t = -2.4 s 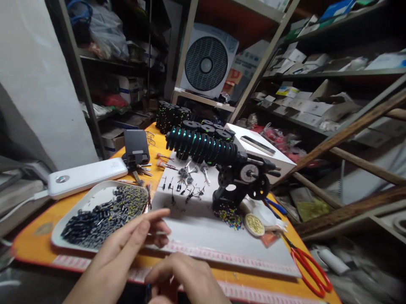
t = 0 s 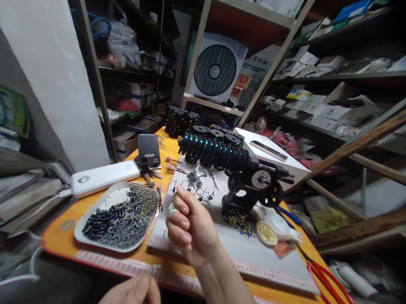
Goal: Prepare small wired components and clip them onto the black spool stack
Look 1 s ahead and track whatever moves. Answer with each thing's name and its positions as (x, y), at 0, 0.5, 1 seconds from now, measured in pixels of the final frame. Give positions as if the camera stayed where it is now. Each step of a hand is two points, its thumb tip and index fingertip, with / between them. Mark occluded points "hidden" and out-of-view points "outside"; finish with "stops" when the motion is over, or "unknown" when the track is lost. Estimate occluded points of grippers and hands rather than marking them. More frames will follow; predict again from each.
thin wire with small black components: (174, 188) (174, 188) (161, 232)

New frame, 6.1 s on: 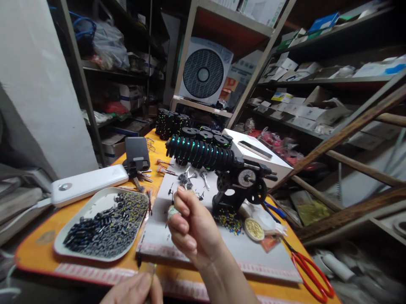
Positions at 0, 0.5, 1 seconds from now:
thin wire with small black components: (171, 191) (171, 191) (161, 230)

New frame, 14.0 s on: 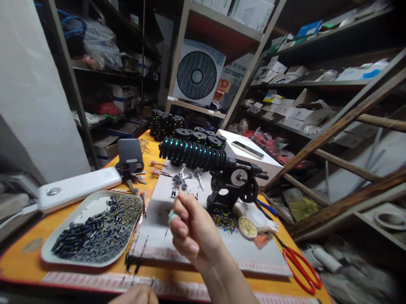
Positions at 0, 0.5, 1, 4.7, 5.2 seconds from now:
right hand: (178, 195)/(182, 215) (175, 189)/(183, 214) (174, 187)/(158, 214) (185, 194)/(184, 221) (188, 194)/(186, 222)

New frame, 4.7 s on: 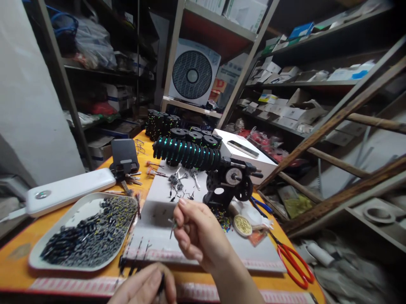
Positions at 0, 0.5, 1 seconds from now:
right hand: (179, 194)/(179, 221) (181, 194)/(180, 222) (169, 199)/(151, 212)

